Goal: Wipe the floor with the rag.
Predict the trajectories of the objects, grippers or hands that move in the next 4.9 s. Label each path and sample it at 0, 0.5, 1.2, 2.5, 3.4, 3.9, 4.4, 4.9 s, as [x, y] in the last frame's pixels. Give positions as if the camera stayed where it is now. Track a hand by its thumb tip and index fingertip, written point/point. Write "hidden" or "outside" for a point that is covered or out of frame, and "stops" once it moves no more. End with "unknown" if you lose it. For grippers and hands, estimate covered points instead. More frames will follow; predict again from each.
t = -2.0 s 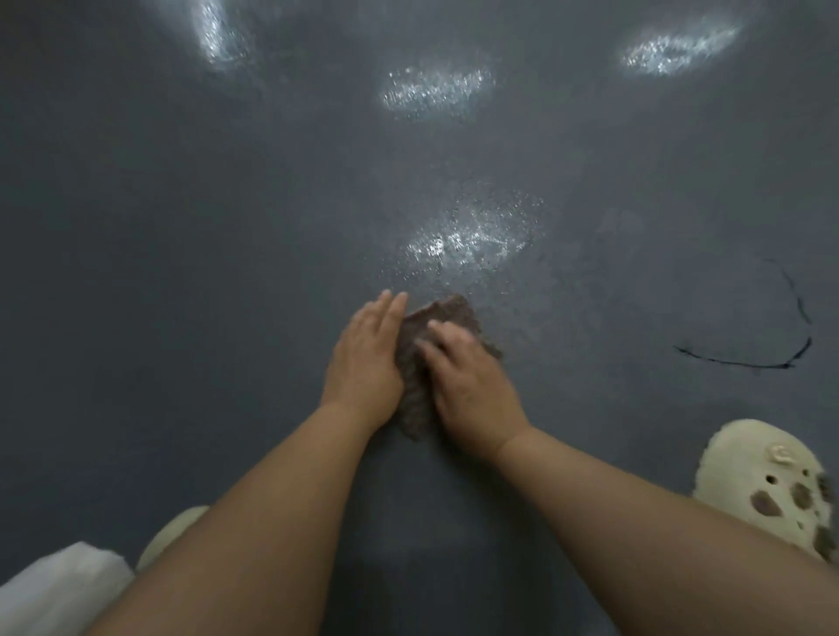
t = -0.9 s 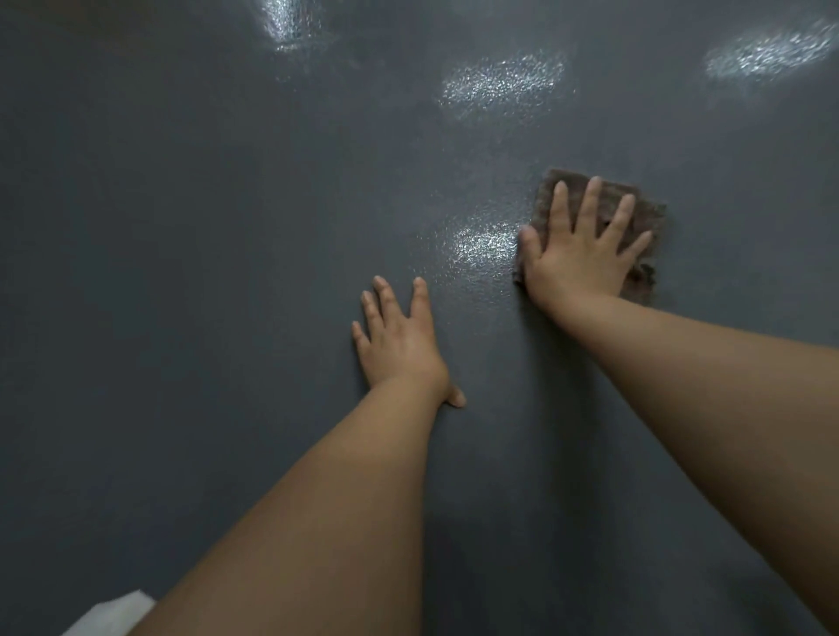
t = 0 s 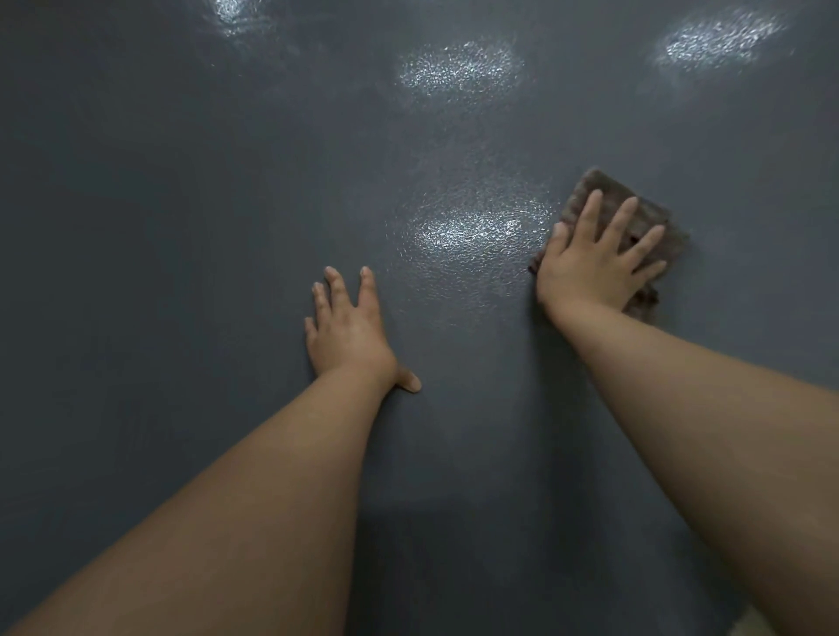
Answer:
brown rag: [610, 247] [493, 370] [567, 350] [645, 476] [710, 337] outside [734, 345] [736, 345]
left hand: [420, 383]/[361, 259] [419, 382]/[360, 259] [418, 381]/[362, 264] [595, 403]/[594, 341] [652, 385]/[639, 299] [647, 411]/[633, 303] [641, 395]/[630, 301] [648, 407]/[633, 302]
right hand: [560, 224]/[597, 191] [439, 377]/[450, 330] [507, 349]/[532, 311] [583, 495]/[602, 446] [656, 351]/[645, 317] [790, 263]/[822, 223] [678, 372]/[672, 346] [681, 369]/[680, 348]

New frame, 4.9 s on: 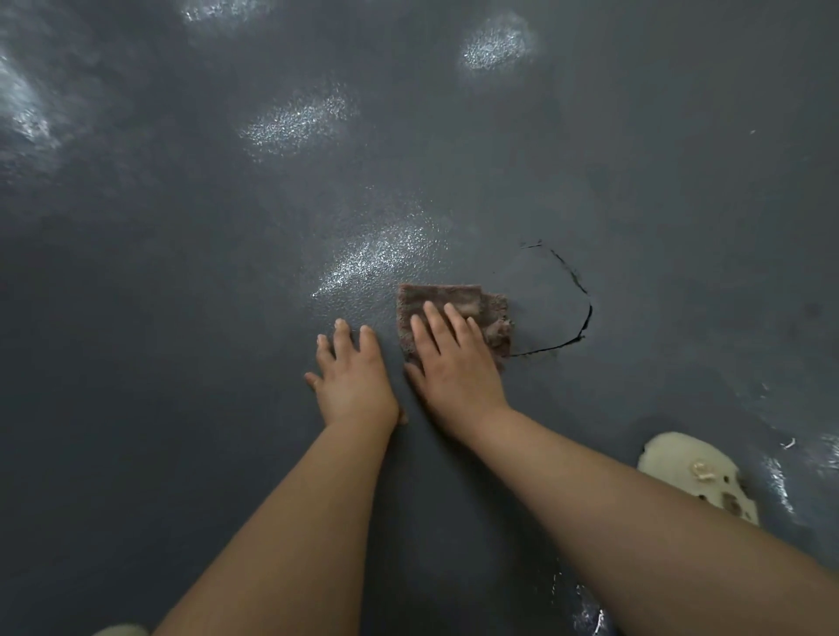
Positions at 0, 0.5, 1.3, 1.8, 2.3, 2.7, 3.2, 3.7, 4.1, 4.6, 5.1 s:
brown rag: [454, 325] [576, 254] [552, 159] [611, 174] [635, 296] [518, 351] [675, 324] [546, 431] [504, 365] [457, 333] [293, 491]
left hand: [403, 407]/[361, 322] [467, 364]/[441, 276] [503, 341]/[485, 258] [508, 347]/[485, 256] [486, 383]/[451, 299] [490, 440]/[448, 339] [495, 502]/[447, 394] [485, 505]/[428, 413] [425, 553]/[361, 458] [345, 614]/[247, 526] outside/[217, 552]
right hand: [410, 365]/[425, 341] [545, 263]/[558, 229] [506, 172]/[517, 140] [577, 189]/[586, 154] [582, 312]/[598, 279] [485, 390]/[478, 365] [642, 328]/[660, 297] [493, 465]/[499, 419] [471, 403]/[462, 358] [414, 358]/[414, 313] [290, 554]/[280, 512]

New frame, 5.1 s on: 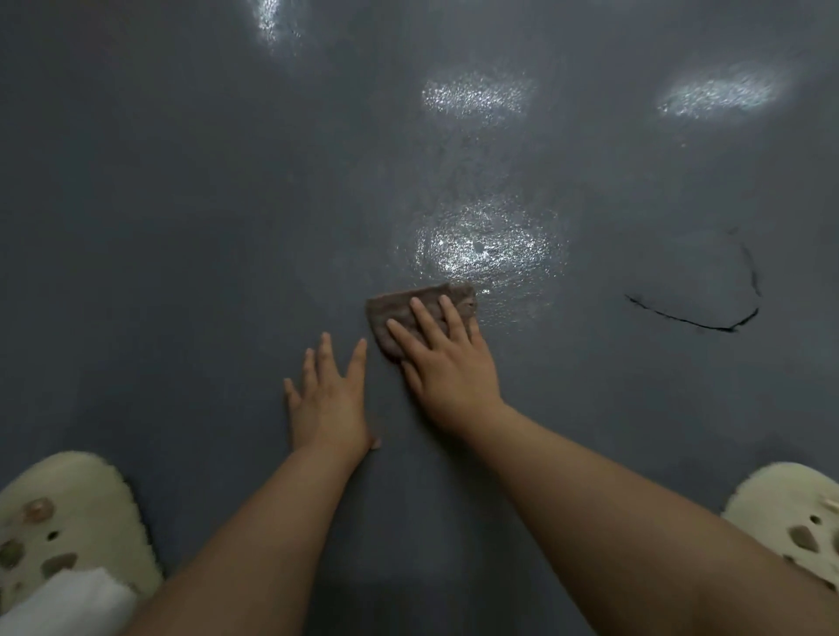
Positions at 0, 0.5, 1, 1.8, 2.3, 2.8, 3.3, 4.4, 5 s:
brown rag: [423, 321] [553, 305] [293, 347] [252, 316] [361, 212] [199, 356] [317, 313] [55, 318] outside
left hand: [380, 434]/[356, 329] [351, 432]/[305, 338] [258, 409]/[210, 333] [154, 363]/[139, 332] [182, 378]/[118, 332] [141, 386]/[127, 335] [191, 446]/[114, 392] outside outside
right hand: [405, 361]/[402, 335] [505, 307]/[526, 274] [282, 396]/[288, 380] [215, 359]/[224, 338] [322, 224]/[338, 190] [177, 408]/[196, 399] [278, 334]/[289, 293] [15, 348]/[22, 315] outside

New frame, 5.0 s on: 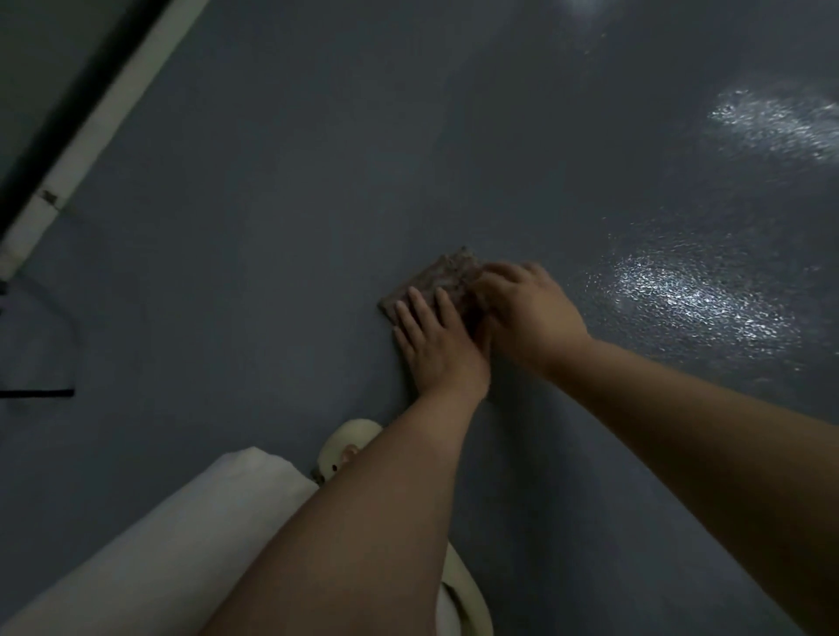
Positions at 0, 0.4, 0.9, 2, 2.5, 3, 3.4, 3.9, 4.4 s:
brown rag: [437, 295] [423, 295] [514, 426] [468, 528] [412, 387] [650, 553] [662, 565] [702, 369] [715, 392]
left hand: [476, 318]/[430, 284] [457, 307]/[420, 271] [587, 442]/[526, 392] [518, 520]/[468, 484] [450, 378]/[410, 342] outside/[687, 570] [539, 508]/[540, 437] [557, 569]/[536, 435] [553, 566]/[535, 437]
right hand: [482, 308]/[469, 286] [562, 360]/[568, 319] [629, 473]/[642, 435] [622, 479]/[646, 417] [639, 473]/[642, 418] [719, 486]/[685, 427] [592, 616]/[581, 551] [640, 406]/[619, 351] [652, 404]/[664, 351]

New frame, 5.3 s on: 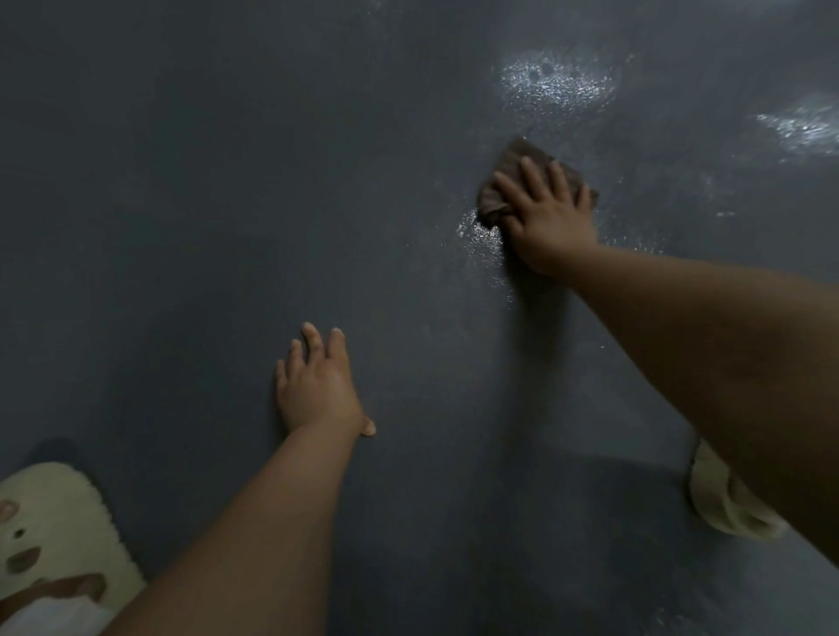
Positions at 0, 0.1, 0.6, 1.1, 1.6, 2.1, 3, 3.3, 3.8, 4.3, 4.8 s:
brown rag: [535, 191] [576, 189] [531, 303] [450, 377] [556, 199] [444, 382] [587, 291] [521, 420] [625, 265] [611, 423] [719, 523]
left hand: [372, 427]/[329, 325] [373, 427]/[329, 323] [373, 427]/[332, 325] [370, 426]/[331, 326] [370, 425]/[329, 323] [369, 423]/[329, 323] [364, 424]/[328, 325] [369, 425]/[330, 326] [376, 417]/[347, 324] [551, 479]/[545, 370] [701, 512]/[714, 382]
right hand: [502, 212]/[498, 169] [542, 207]/[541, 167] [483, 328]/[485, 287] [415, 414]/[404, 378] [518, 197]/[526, 162] [400, 420]/[394, 384] [538, 295]/[553, 262] [469, 435]/[481, 394] [582, 276]/[585, 239] [623, 463]/[605, 435] [798, 547]/[760, 501]

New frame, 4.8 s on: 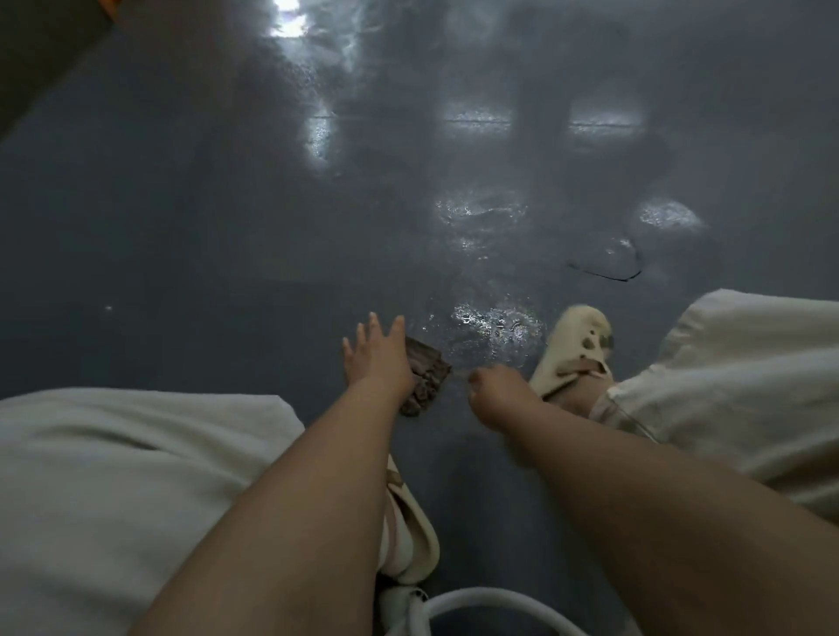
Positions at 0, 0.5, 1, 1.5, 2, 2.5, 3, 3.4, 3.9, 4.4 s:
brown rag: [417, 374] [409, 361] [467, 387] [408, 323] [518, 378] [422, 290] [550, 358] [552, 355] [499, 296] [606, 285]
left hand: [403, 367]/[394, 307] [435, 346]/[391, 338] [508, 397]/[489, 370] [434, 312]/[416, 291] [545, 404]/[548, 394] [450, 285]/[435, 267] [592, 383]/[599, 359] [492, 328]/[493, 303] [469, 351]/[442, 298] [468, 354]/[444, 303]
right hand: [474, 390]/[472, 382] [509, 349]/[506, 339] [528, 343]/[523, 329] [536, 342]/[533, 329] [571, 345]/[576, 331] [570, 331]/[574, 317] [607, 344]/[609, 345] [528, 361]/[542, 350] [460, 307]/[460, 279] [577, 277]/[607, 256]

